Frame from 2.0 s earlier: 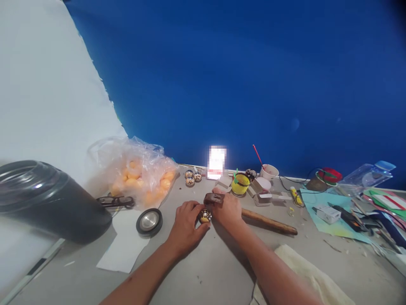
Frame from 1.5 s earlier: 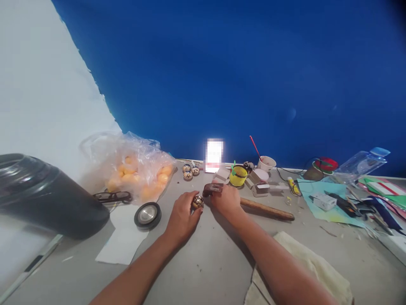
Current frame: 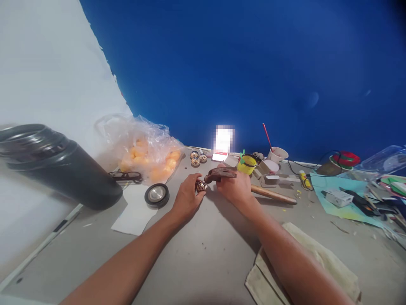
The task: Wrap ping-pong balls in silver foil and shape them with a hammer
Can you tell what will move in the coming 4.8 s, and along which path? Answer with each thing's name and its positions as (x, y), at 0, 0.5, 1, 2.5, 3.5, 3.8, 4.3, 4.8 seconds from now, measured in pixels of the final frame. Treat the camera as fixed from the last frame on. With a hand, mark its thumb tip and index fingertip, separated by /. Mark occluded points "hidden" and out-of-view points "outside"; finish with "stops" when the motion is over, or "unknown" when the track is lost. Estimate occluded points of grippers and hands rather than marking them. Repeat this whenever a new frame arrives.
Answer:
left hand: (202, 191)/(202, 177) (201, 191)/(204, 176) (198, 191)/(203, 178) (204, 195)/(205, 182) (205, 193)/(201, 187) (205, 194)/(203, 180) stops

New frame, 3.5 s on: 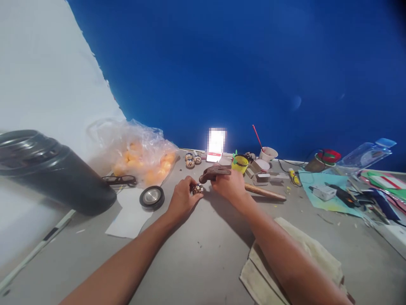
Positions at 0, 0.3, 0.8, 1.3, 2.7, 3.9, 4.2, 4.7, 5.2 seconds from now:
left hand: (199, 193)/(196, 188) (200, 194)/(198, 181) (200, 194)/(200, 185) (197, 191)/(199, 183) (198, 192)/(199, 179) stops
right hand: (213, 178)/(212, 171) (213, 178)/(212, 170) (215, 178)/(215, 177) (216, 178)/(216, 175) (215, 176)/(216, 175) (212, 180)/(209, 175) (210, 182)/(207, 179) (210, 186)/(207, 184) (209, 185)/(207, 185)

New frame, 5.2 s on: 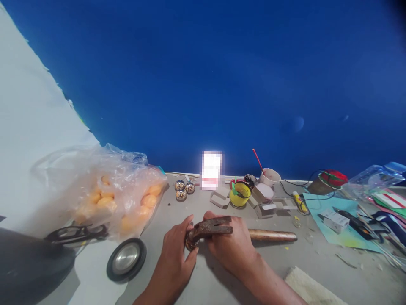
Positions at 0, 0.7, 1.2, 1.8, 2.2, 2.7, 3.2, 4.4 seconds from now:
silver foil-wrapped ball: (190, 240) (190, 234) stops
left hand: (190, 246)/(191, 219) (192, 240)/(192, 220) (194, 239)/(194, 225) (195, 235)/(194, 227) (194, 235)/(194, 224) (198, 240)/(195, 231) (195, 239)/(198, 225) (189, 241)/(194, 225)
right hand: (207, 231)/(205, 229) (213, 225)/(207, 218) (216, 219)/(216, 216) (210, 222)/(208, 209) (211, 219)/(208, 207) (210, 222)/(207, 210) (214, 218)/(214, 212) (216, 221)/(217, 213)

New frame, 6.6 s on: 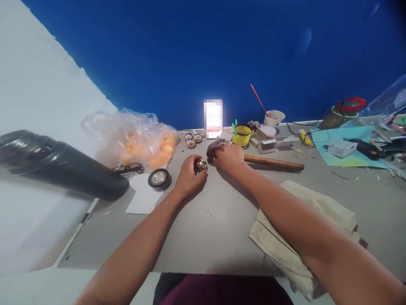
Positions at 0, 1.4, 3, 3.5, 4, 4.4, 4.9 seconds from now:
left hand: (205, 170)/(202, 160) (201, 166)/(205, 155) (199, 168)/(202, 160) (201, 166)/(199, 153) stops

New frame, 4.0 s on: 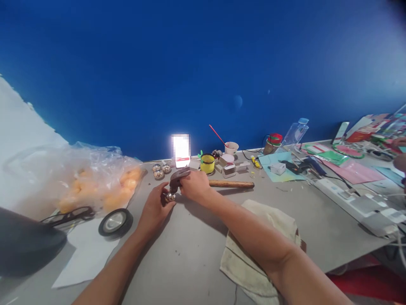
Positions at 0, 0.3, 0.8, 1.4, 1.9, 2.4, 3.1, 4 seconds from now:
left hand: (172, 200)/(169, 184) (174, 197)/(167, 185) (173, 200)/(168, 186) (177, 198)/(168, 201) (178, 199)/(169, 200) (177, 205)/(173, 200) (177, 203)/(172, 198) (172, 200)/(168, 187)

